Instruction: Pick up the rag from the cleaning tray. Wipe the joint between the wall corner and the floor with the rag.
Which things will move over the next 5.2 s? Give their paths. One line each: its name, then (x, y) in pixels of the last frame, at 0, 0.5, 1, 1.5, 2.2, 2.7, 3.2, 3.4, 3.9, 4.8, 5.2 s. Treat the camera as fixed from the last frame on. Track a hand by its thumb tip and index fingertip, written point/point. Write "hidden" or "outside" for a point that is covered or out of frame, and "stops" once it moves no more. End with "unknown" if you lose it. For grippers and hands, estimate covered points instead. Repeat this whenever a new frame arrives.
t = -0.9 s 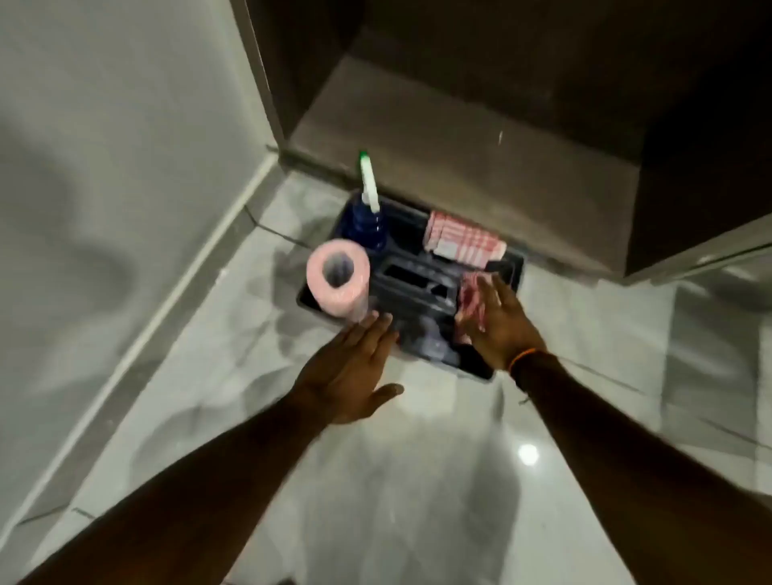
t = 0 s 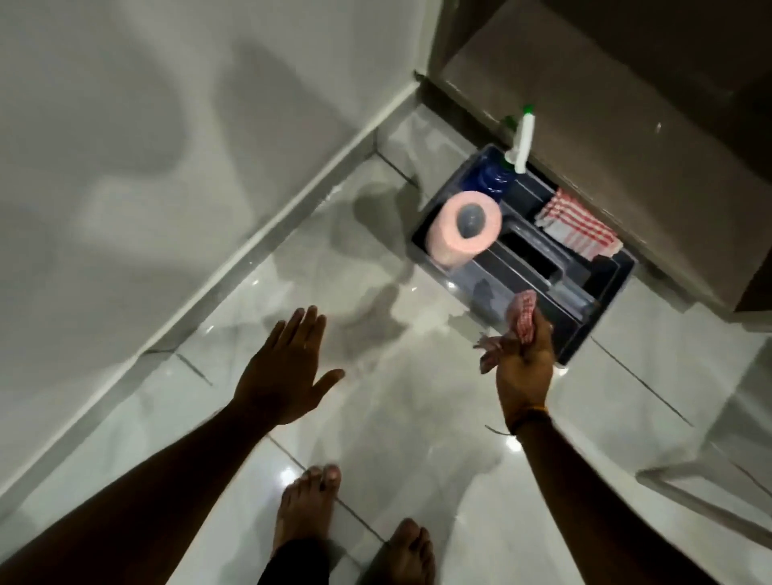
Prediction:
red and white checked rag: (514, 328) (314, 292) (369, 168) (362, 188) (351, 194) (297, 239) (279, 254) (223, 312) (208, 331) (302, 264) (318, 226)
left hand: (342, 365)/(318, 313) (264, 393)/(231, 360) (256, 398)/(233, 361) (261, 391)/(235, 359) (259, 391)/(237, 359) (259, 392)/(236, 359) (252, 399)/(232, 361) (248, 403)/(229, 367) (242, 412)/(219, 374) stops
right hand: (505, 348)/(527, 308) (310, 329)/(306, 297) (356, 185)/(364, 169) (352, 212)/(358, 178) (345, 214)/(338, 193) (282, 266)/(297, 235) (271, 277)/(283, 246) (233, 345)/(214, 311) (220, 358)/(193, 334) (313, 287)/(296, 261) (301, 245)/(313, 217)

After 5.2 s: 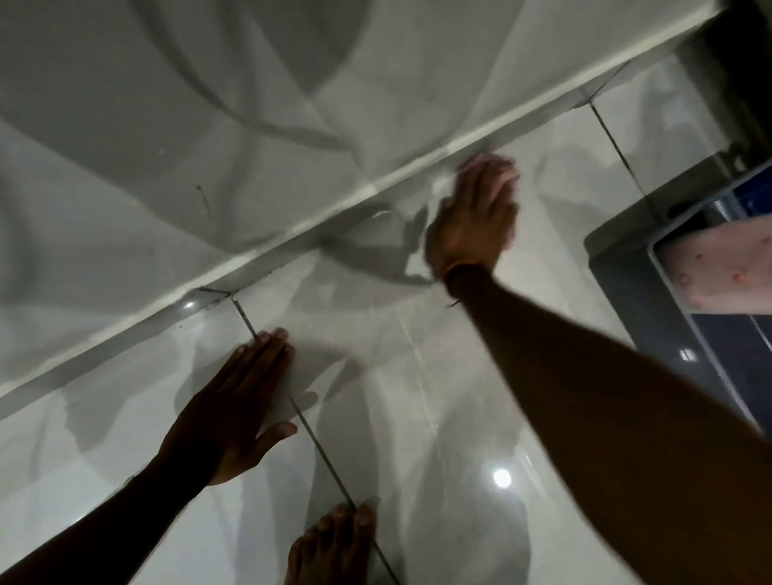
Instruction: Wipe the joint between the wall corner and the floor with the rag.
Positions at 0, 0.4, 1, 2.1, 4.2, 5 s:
red and white checked rag: (490, 181) (320, 267) (304, 301) (574, 133) (610, 112) (325, 276)
left hand: (295, 417)/(282, 346) (302, 419)/(284, 351) (301, 417)/(281, 352) (305, 406)/(285, 339) (302, 403)/(276, 337) (315, 406)/(283, 331)
right hand: (454, 201)/(482, 165) (319, 310)/(295, 271) (299, 345)/(271, 315) (553, 173)/(556, 140) (567, 150)/(591, 114) (366, 315)/(322, 271)

